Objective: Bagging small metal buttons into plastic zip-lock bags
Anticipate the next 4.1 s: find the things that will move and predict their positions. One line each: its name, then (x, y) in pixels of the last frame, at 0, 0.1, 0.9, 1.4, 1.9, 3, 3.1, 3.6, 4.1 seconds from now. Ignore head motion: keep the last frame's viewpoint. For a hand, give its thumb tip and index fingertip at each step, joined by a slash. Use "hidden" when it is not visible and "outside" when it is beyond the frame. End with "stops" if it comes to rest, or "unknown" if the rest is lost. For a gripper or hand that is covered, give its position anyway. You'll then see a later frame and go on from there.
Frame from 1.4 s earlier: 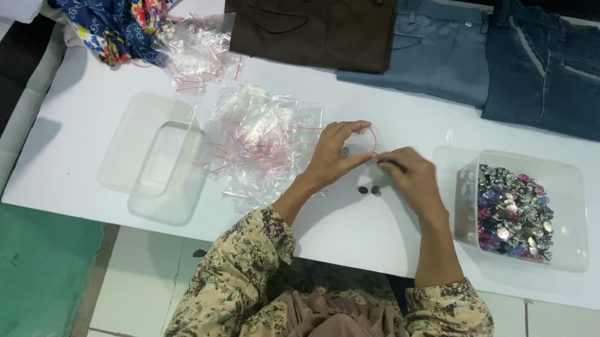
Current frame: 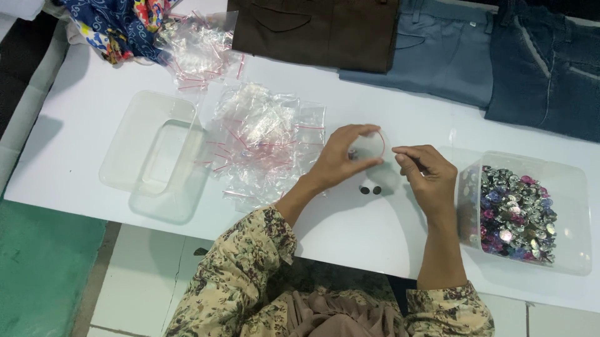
small clear zip-lock bag with red seal: (367, 148) (363, 138) (362, 141) (373, 156) (372, 156) (372, 155) (386, 146) (403, 141) (401, 144)
left hand: (382, 162)/(378, 125) (378, 158)/(371, 119) (378, 155)/(371, 120) (385, 170)/(385, 135) (385, 170)/(385, 137) (366, 125)/(392, 135) (379, 146)/(387, 136) (384, 163)/(385, 145) (384, 163)/(387, 148)
right hand: (396, 154)/(394, 150) (391, 157)/(391, 154) (380, 171)/(380, 162) (393, 160)/(395, 149) (393, 159)/(396, 148) (370, 166)/(372, 164) (385, 155)/(384, 154) (393, 152)/(394, 150) (387, 153)/(393, 150)

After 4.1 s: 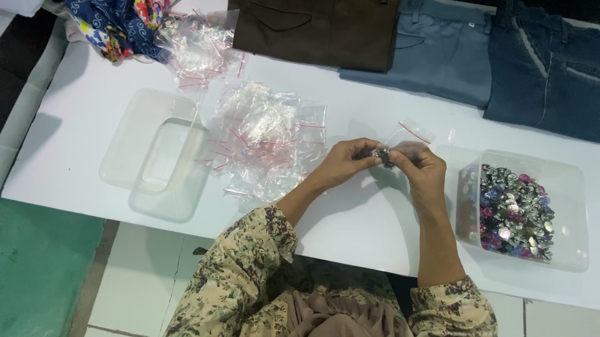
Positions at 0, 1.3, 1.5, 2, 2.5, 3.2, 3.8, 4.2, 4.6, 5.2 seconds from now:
left hand: (382, 162)/(385, 147) (386, 171)/(388, 158) (384, 163)/(378, 166) (382, 164)/(376, 162) (386, 165)/(381, 164) (383, 155)/(383, 153) stops
right hand: (386, 153)/(391, 150) (399, 145)/(396, 160) (396, 147)/(394, 157) (395, 149)/(392, 154) (393, 148)/(392, 155) (394, 147)/(392, 149) (390, 149)/(390, 151) (390, 150)/(391, 153) (391, 149)/(389, 151) (379, 155)/(383, 155)

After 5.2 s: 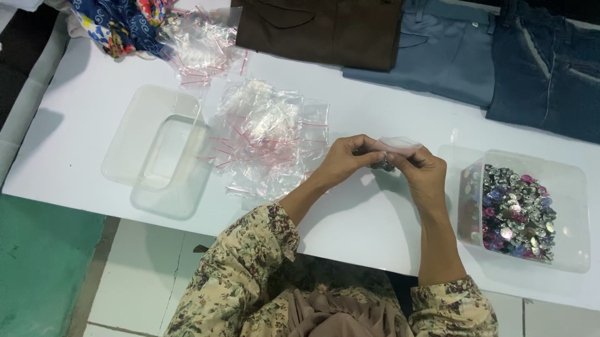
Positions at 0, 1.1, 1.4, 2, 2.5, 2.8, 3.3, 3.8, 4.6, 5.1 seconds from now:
right hand: (381, 154)/(386, 154) (393, 149)/(394, 154) (387, 153)/(389, 156) (396, 149)/(397, 153) (393, 152)/(393, 154) (399, 150)/(400, 150) (378, 162)/(383, 154) (378, 160)/(383, 162) (390, 155)/(394, 156) (399, 150)/(402, 150)

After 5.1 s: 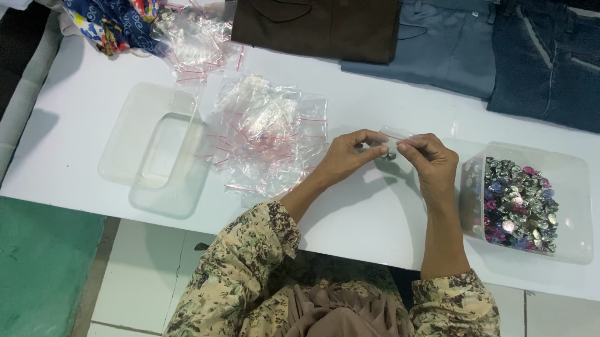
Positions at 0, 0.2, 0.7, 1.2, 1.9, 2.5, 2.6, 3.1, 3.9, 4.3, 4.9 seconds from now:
small clear zip-lock bag with red seal: (393, 143) (386, 147) (388, 150) (383, 153) (355, 162) (261, 181) (238, 182) (114, 196) (135, 219) (144, 216) (156, 212)
empty translucent plastic tub: (152, 138) (152, 138) (152, 138) (152, 138) (152, 138) (152, 138) (154, 145) (149, 173) (144, 176) stops
left hand: (388, 150)/(387, 139) (386, 146)/(386, 133) (386, 149)/(385, 143) (380, 145)/(380, 140) (355, 157)/(357, 156) (171, 193)/(154, 182) (165, 193)/(156, 190) (150, 232)/(143, 226) (133, 241)/(118, 229) (111, 247)/(111, 209) (325, 188)/(349, 186)
right hand: (398, 143)/(402, 143) (389, 150)/(394, 146) (398, 146)/(399, 143) (371, 161)/(374, 155) (361, 164)/(360, 166) (260, 187)/(259, 183) (227, 190)/(228, 179) (109, 207)/(105, 199) (120, 236)/(125, 215) (132, 236)/(120, 218) (410, 224)/(403, 206)

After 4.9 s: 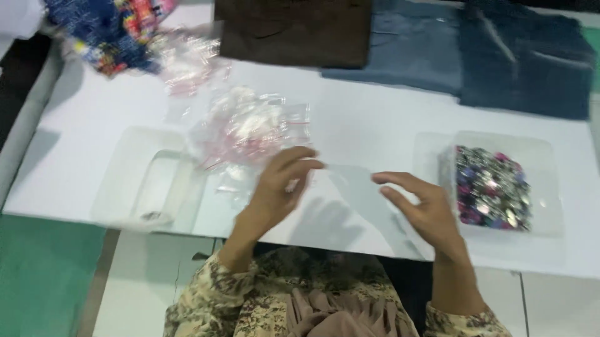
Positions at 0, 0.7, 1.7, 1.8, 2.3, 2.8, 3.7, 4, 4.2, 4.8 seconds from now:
small dark metal button: hidden hidden hidden hidden (367, 143) (338, 147) stops
small dark metal button: hidden hidden hidden hidden (391, 145) (344, 148) (349, 147) stops
left hand: (304, 173)/(323, 166) (452, 165)/(454, 165) (465, 159)/(465, 157) (461, 160)/(464, 159) (369, 147)/(370, 141) (334, 149)/(340, 144) (397, 140)/(407, 131) (455, 150)/(458, 146) (453, 146)/(454, 146) (450, 145)/(453, 144)
right hand: (382, 191)/(374, 177) (467, 175)/(468, 165) (483, 161)/(487, 158) (482, 161)/(486, 156) (394, 147)/(396, 141) (347, 149)/(346, 145) (420, 143)/(418, 138) (476, 148)/(476, 141) (461, 154)/(458, 149) (474, 150)/(474, 144)

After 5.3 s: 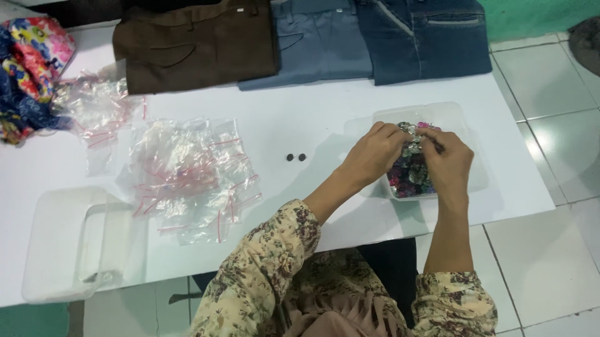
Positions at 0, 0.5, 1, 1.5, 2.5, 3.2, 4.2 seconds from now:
left hand: (399, 141)/(404, 138) (311, 172)/(313, 168) (291, 176)/(292, 172) (291, 177)/(293, 171) (376, 148)/(381, 142) (384, 137)/(386, 136) (293, 164)/(294, 157)
right hand: (422, 141)/(418, 130) (389, 146)/(391, 129) (304, 177)/(299, 171) (302, 175)/(296, 170) (405, 150)/(403, 146) (401, 152)/(402, 149) (381, 147)/(382, 140)

